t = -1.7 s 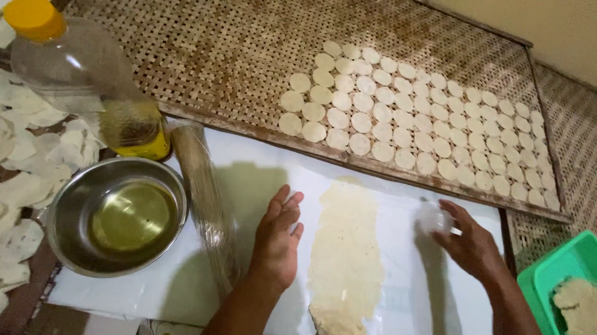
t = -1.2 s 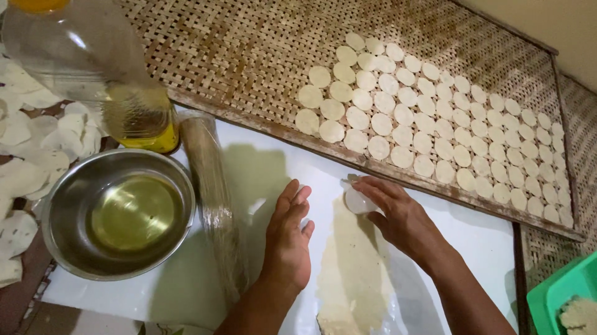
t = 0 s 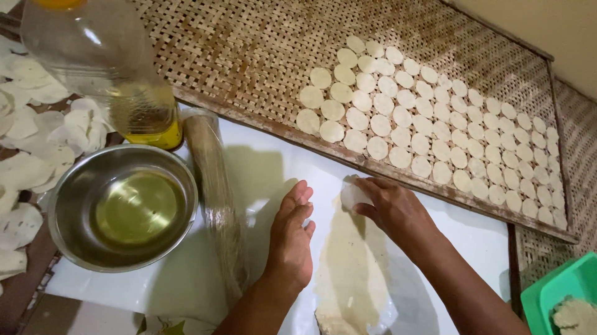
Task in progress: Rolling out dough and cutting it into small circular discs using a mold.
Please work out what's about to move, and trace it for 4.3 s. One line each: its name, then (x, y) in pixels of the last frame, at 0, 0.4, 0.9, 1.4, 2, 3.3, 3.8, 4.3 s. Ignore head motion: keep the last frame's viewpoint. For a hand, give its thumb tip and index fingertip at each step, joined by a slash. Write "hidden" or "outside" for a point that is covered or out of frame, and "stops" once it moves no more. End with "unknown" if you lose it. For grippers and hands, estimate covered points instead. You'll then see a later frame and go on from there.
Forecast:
small translucent plastic cup mold: (355, 195) (351, 197) (355, 196) (431, 171) (392, 205) (388, 206) (392, 198) (392, 205)
left hand: (304, 204)/(304, 183) (309, 206)/(306, 183) (313, 209)/(308, 185) (312, 209)/(309, 185) (314, 206)/(311, 184) (318, 212)/(316, 188) (321, 212)/(319, 189) (322, 213)/(320, 188)
right hand: (354, 210)/(354, 178) (363, 215)/(349, 185) (347, 205)/(351, 176) (420, 189)/(425, 155) (391, 225)/(380, 188) (391, 224)/(376, 197) (382, 220)/(386, 187) (391, 220)/(391, 185)

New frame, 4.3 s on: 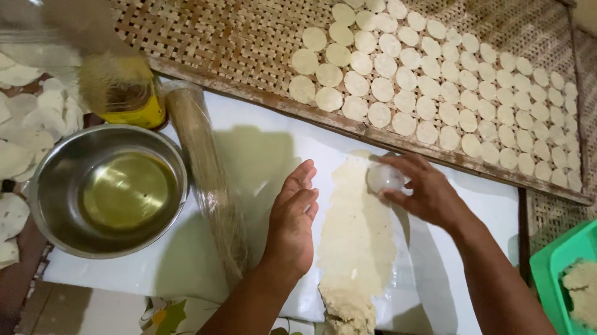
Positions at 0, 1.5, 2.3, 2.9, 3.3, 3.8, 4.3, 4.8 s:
small translucent plastic cup mold: (384, 180) (346, 199) (344, 194) (345, 198) (346, 194) (344, 193) (384, 171) (399, 208)
right hand: (387, 193)/(388, 156) (352, 223)/(338, 179) (346, 209)/(347, 176) (356, 215)/(337, 187) (346, 213)/(350, 176) (351, 213)/(336, 182) (394, 188)/(398, 153) (403, 230)/(403, 191)

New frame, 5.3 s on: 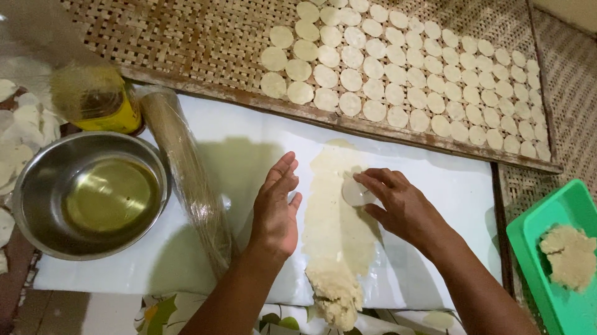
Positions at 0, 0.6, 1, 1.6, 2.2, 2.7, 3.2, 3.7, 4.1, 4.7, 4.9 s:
small translucent plastic cup mold: (357, 191) (354, 187) (356, 190) (356, 188) (355, 186) (396, 169) (346, 212) (321, 214) (321, 209) stops
right hand: (366, 210)/(354, 174) (353, 203)/(360, 172) (369, 211)/(349, 180) (355, 204)/(361, 171) (364, 203)/(349, 175) (406, 180)/(405, 154) (357, 232)/(342, 194) (334, 234)/(316, 198) (323, 231)/(326, 191) (333, 231)/(311, 208) (327, 227)/(316, 198)

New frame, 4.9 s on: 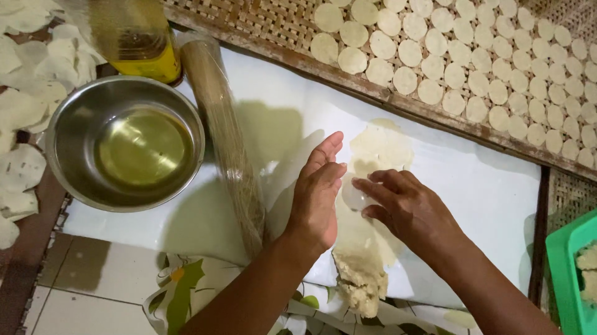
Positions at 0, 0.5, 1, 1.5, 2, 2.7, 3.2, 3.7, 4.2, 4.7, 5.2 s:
small translucent plastic cup mold: (358, 195) (362, 200) (362, 194) (365, 199) (417, 177) (394, 209) (390, 203) stops
left hand: (337, 166)/(338, 135) (336, 168)/(335, 138) (339, 166)/(337, 136) (336, 166)/(336, 136) (338, 164)/(336, 136) (341, 165)/(340, 137) (345, 167)/(344, 139) (345, 168)/(344, 140) (350, 171)/(349, 141) stops
right hand: (363, 214)/(355, 182) (367, 228)/(360, 175) (361, 217)/(358, 174) (403, 206)/(400, 170) (414, 204)/(417, 158) (396, 235)/(392, 190) (391, 226)/(393, 185) (402, 230)/(384, 198) (390, 223)/(398, 185) (400, 230)/(383, 196) (388, 227)/(396, 184)

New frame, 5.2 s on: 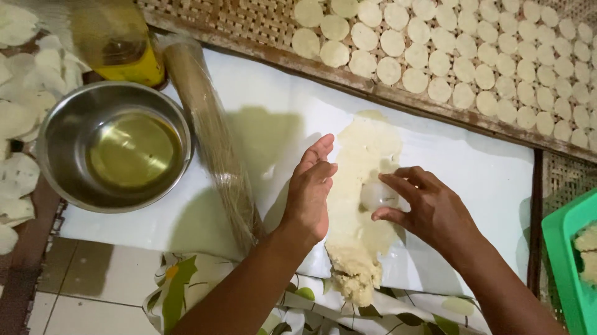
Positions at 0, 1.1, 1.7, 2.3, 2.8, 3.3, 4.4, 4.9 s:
small translucent plastic cup mold: (378, 196) (487, 171) (349, 220) (346, 216) (342, 225) (346, 216) (427, 184) (408, 223)
left hand: (333, 165)/(332, 137) (329, 157)/(327, 129) (319, 155)/(320, 126) (325, 157)/(326, 124) (324, 158)/(322, 129) (328, 157)/(329, 125) (333, 154)/(330, 128) (336, 155)/(333, 130)
right hand: (377, 218)/(384, 175) (486, 188)/(491, 154) (360, 242)/(344, 201) (349, 236)/(338, 197) (348, 254)/(335, 208) (341, 238)/(349, 196) (427, 208)/(439, 163) (413, 248)/(406, 205)

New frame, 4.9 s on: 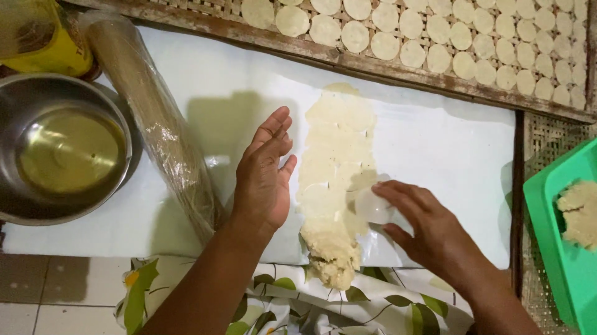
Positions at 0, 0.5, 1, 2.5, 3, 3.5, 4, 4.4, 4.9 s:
small translucent plastic cup mold: (373, 206) (359, 206) (352, 204) (365, 206) (436, 187) (425, 193) hidden hidden hidden
left hand: (287, 139)/(286, 111) (285, 132)/(288, 109) (288, 142)/(287, 114) (297, 146)/(295, 113) (285, 153)/(285, 115) (277, 152)/(278, 114) stops
right hand: (380, 231)/(371, 186) (369, 229)/(352, 188) (351, 236)/(353, 179) (363, 233)/(367, 187) (426, 199)/(439, 163) (416, 145)/(406, 147) (339, 107)/(330, 119) (320, 123)/(298, 110) (307, 132)/(308, 123)

